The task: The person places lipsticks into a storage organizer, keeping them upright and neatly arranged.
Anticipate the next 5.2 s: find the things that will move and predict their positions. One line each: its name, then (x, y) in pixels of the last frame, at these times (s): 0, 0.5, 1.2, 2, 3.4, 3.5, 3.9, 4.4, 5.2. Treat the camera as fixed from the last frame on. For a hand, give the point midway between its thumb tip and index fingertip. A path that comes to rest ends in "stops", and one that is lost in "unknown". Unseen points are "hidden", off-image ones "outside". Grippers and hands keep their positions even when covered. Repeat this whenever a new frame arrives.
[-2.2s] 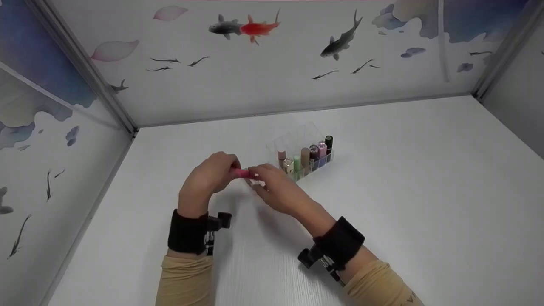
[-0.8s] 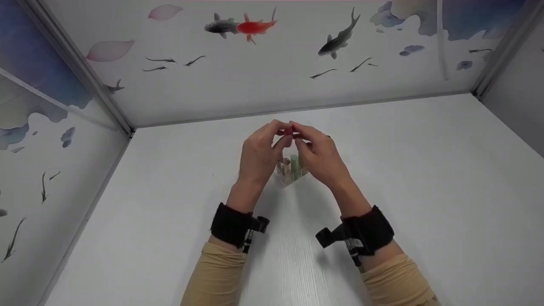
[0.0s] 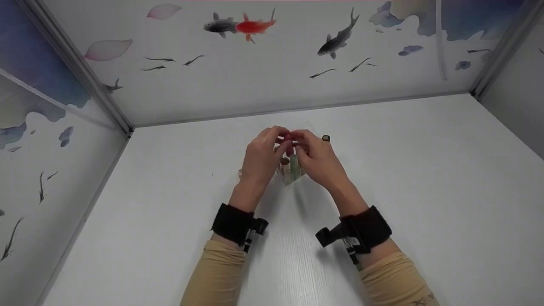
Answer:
gold lipstick with clear end: (241, 173) (241, 173) (241, 173) (241, 173) (241, 173) (241, 173) (241, 173) (241, 173) (252, 179)
left hand: (293, 139) (292, 141) (291, 146) (292, 149) (286, 142) (283, 141) (261, 140) (250, 155) (256, 179)
right hand: (297, 142) (296, 145) (297, 148) (297, 153) (294, 150) (294, 149) (285, 145) (267, 162) (260, 195)

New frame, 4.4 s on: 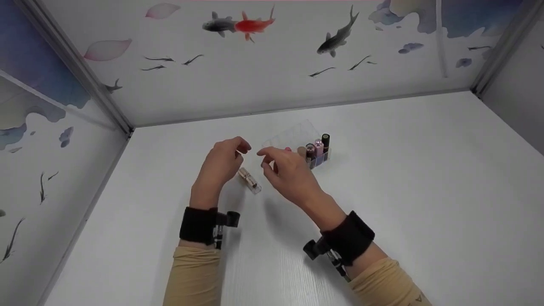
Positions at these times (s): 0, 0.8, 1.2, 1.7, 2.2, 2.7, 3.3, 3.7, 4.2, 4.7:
gold lipstick with clear end: (249, 179) (250, 179) (254, 185) (256, 180) (269, 150) (282, 134) (292, 127) (293, 130) (295, 136) (295, 140)
left hand: (250, 154) (256, 179) (255, 189) (260, 185) (272, 147) (284, 127) (294, 122) (295, 127) (296, 131) (297, 135)
right hand: (267, 161) (259, 194) (263, 196) (264, 186) (273, 155) (287, 138) (298, 130) (301, 130) (303, 133) (304, 136)

